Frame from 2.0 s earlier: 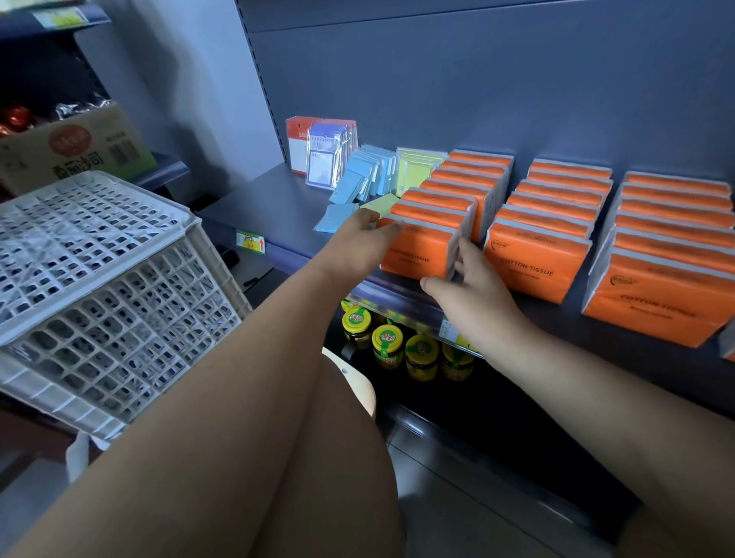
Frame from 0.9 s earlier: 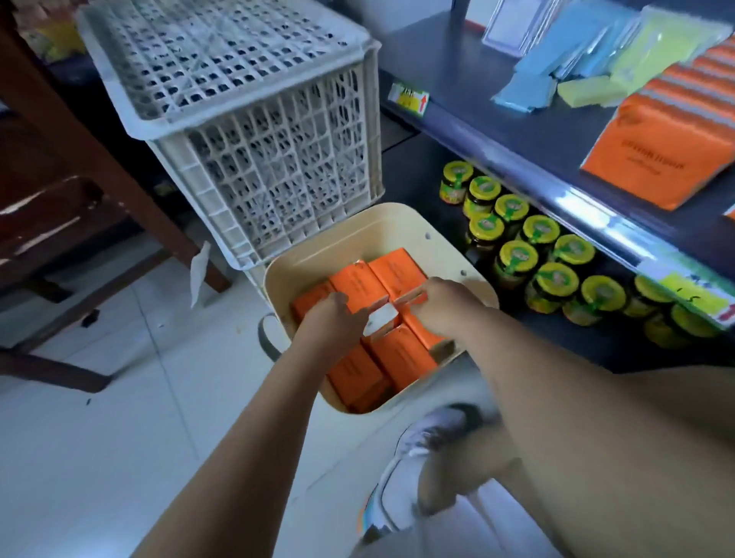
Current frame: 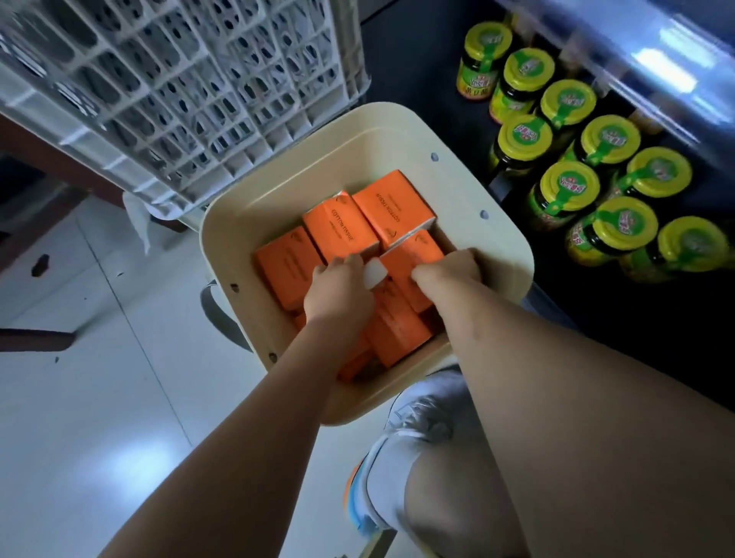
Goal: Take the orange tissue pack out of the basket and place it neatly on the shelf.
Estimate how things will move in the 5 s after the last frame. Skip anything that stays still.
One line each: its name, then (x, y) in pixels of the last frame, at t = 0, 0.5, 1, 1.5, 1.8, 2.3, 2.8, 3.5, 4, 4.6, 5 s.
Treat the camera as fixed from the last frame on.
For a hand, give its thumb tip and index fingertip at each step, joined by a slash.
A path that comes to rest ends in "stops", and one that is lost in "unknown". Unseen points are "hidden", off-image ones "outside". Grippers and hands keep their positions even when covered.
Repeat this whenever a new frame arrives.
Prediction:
orange tissue pack: (341, 228) (381, 242) (543, 106) hidden hidden hidden hidden hidden hidden hidden outside
orange tissue pack: (394, 207) (439, 198) outside hidden hidden hidden hidden hidden hidden hidden hidden
left hand: (364, 277)/(359, 271) (390, 241)/(384, 245) (519, 98)/(468, 76) unknown
right hand: (418, 270)/(443, 265) (423, 215)/(447, 206) unknown

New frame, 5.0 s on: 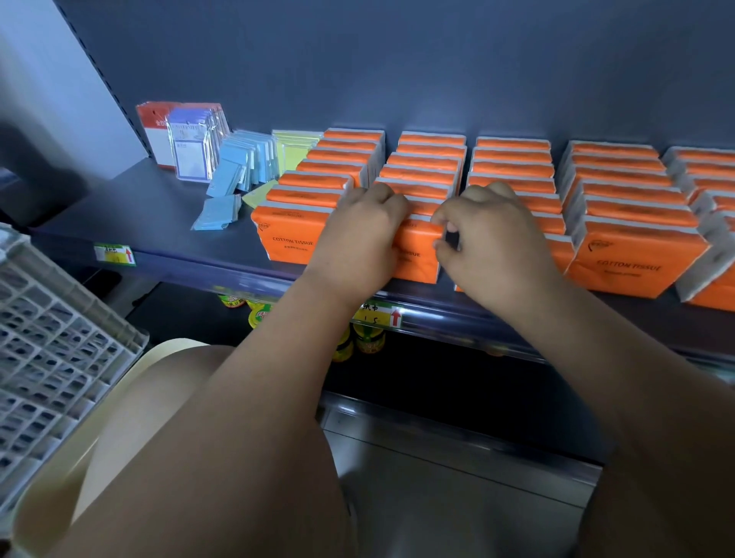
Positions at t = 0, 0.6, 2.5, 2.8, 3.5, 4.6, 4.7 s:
orange tissue pack: (408, 249) (390, 243) stops
orange tissue pack: hidden hidden (170, 514) (189, 506) (168, 340) outside outside
orange tissue pack: hidden hidden hidden (143, 446) (147, 268) outside outside
left hand: (370, 248)/(397, 221) (290, 226)/(259, 208) (170, 526)/(168, 481) (181, 526)/(172, 512) (150, 346)/(152, 326) (679, 264)/(692, 200) (680, 268)/(711, 214)
right hand: (444, 240)/(442, 222) (308, 250)/(320, 197) unknown

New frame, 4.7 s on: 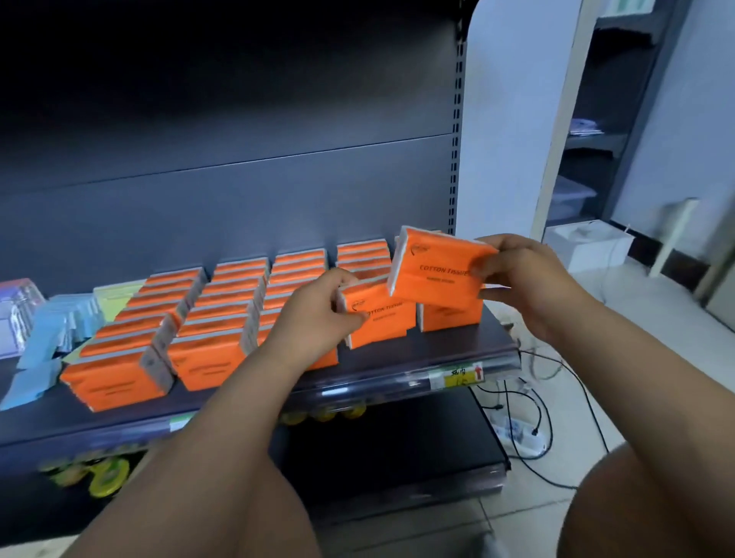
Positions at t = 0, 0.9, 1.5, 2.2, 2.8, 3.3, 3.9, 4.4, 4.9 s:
orange tissue pack: (374, 305) (386, 329) (387, 337) stops
orange tissue pack: (441, 269) (462, 286) (470, 304) (469, 316) (447, 327) stops
left hand: (368, 320)/(362, 288) (374, 329)/(363, 294) (443, 325)/(449, 309) (449, 335)/(455, 318) (257, 352)/(229, 326) outside outside outside outside
right hand: (479, 277)/(467, 254) (495, 289)/(484, 273) (497, 297)/(481, 278) (485, 309)/(491, 302) (293, 323)/(303, 297) outside outside outside outside

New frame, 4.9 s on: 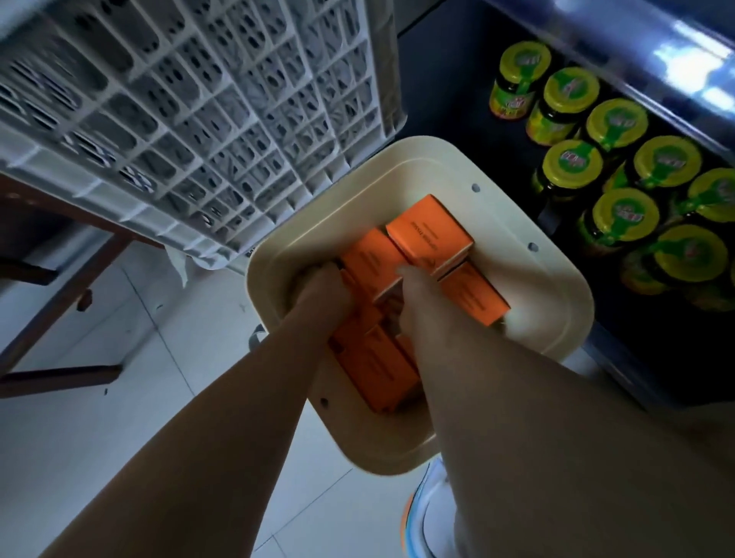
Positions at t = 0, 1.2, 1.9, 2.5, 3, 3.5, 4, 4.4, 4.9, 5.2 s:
orange tissue pack: (350, 311) (392, 289) hidden hidden hidden hidden hidden hidden hidden hidden
orange tissue pack: (374, 262) (487, 156) hidden hidden hidden hidden hidden hidden hidden hidden
left hand: (351, 289)/(335, 282) (376, 207)/(361, 143) unknown
right hand: (394, 274)/(380, 287) (465, 232)/(499, 155) unknown

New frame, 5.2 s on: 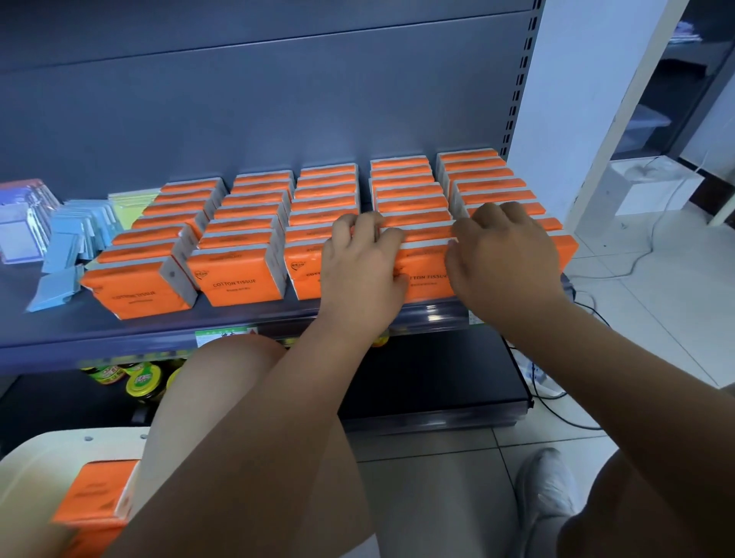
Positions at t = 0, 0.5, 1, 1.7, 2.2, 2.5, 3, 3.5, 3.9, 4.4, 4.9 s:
orange tissue pack: hidden hidden hidden hidden outside outside outside outside outside (6, 287) (193, 268)
orange tissue pack: (83, 499) (83, 499) (83, 499) (83, 499) (75, 502) (68, 508) (2, 554) outside outside (41, 246) (262, 251)
left hand: (396, 278)/(394, 240) (245, 269)/(183, 228) outside outside outside outside outside outside outside (17, 288)/outside (175, 278)/(173, 251)
right hand: (461, 244)/(472, 244) (275, 242)/(289, 197) outside (101, 518)/(115, 504) (91, 495)/(116, 487) (96, 502)/(122, 489) (15, 556)/(29, 526) outside outside (123, 246)/(106, 149) (294, 259)/(309, 219)

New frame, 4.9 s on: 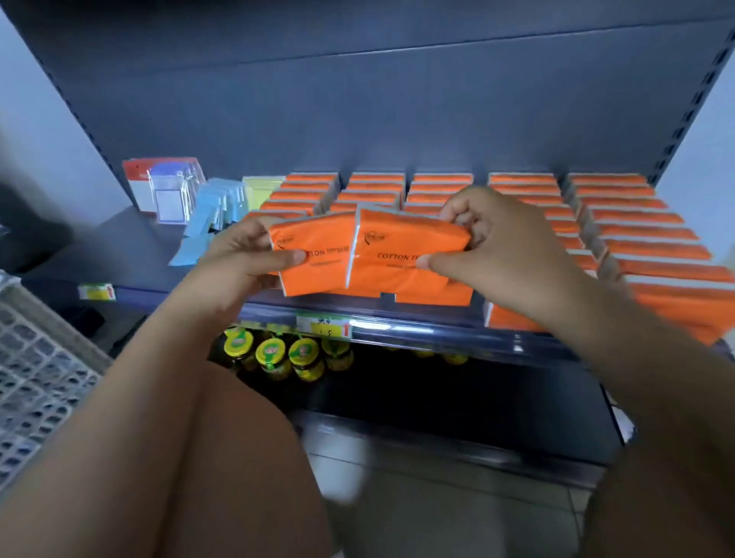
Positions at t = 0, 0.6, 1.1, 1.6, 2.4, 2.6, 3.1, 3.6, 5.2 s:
orange tissue pack: (315, 254) (335, 256) (333, 262) (332, 270) (334, 281) (333, 280) (318, 283) (318, 283) hidden
orange tissue pack: (407, 253) (431, 272) (431, 283) (427, 281) (427, 281) (427, 281) (427, 281) (427, 281) hidden
left hand: (300, 261)/(299, 236) (310, 261)/(309, 237) (310, 269)/(307, 243) (307, 277)/(307, 246) (312, 281)/(300, 254) (310, 282)/(301, 257) (282, 284)/(250, 240) (12, 408)/outside (170, 477)/(148, 496)
right hand: (417, 263)/(438, 225) (454, 282)/(466, 253) (455, 292)/(468, 258) (403, 286)/(392, 242) (368, 294)/(365, 257) (369, 297)/(364, 260) (299, 279)/(307, 237) (19, 360)/(60, 323) unknown

